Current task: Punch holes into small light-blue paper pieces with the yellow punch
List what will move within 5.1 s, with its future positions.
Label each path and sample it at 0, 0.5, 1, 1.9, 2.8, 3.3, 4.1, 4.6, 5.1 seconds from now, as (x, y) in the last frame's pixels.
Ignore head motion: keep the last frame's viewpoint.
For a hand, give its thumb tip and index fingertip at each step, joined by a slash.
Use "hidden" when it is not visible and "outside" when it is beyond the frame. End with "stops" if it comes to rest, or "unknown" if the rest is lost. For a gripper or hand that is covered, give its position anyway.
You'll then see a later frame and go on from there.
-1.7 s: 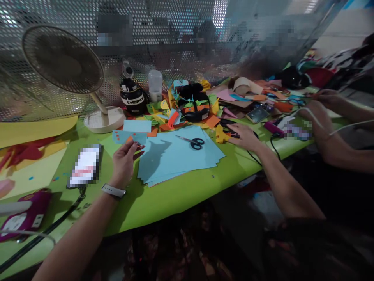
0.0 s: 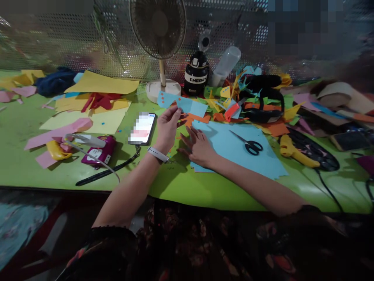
light-blue paper strip with orange dots: (175, 102) (176, 103) (185, 112) (181, 110) (197, 120) (197, 120) (200, 122) stops
left hand: (182, 109)/(182, 108) (183, 110)/(183, 109) (192, 117)/(189, 118) (188, 116)/(187, 116) (204, 127)/(201, 126) (203, 126)/(200, 126) (210, 130)/(206, 129) (210, 132)/(207, 131) (207, 129)/(203, 127)
right hand: (179, 151)/(178, 136) (183, 145)/(181, 134) (221, 120)/(199, 120) (190, 153)/(187, 147) (214, 127)/(207, 118) (214, 121)/(214, 135) (209, 125)/(211, 131) (208, 126)/(208, 128) (205, 137)/(202, 127)

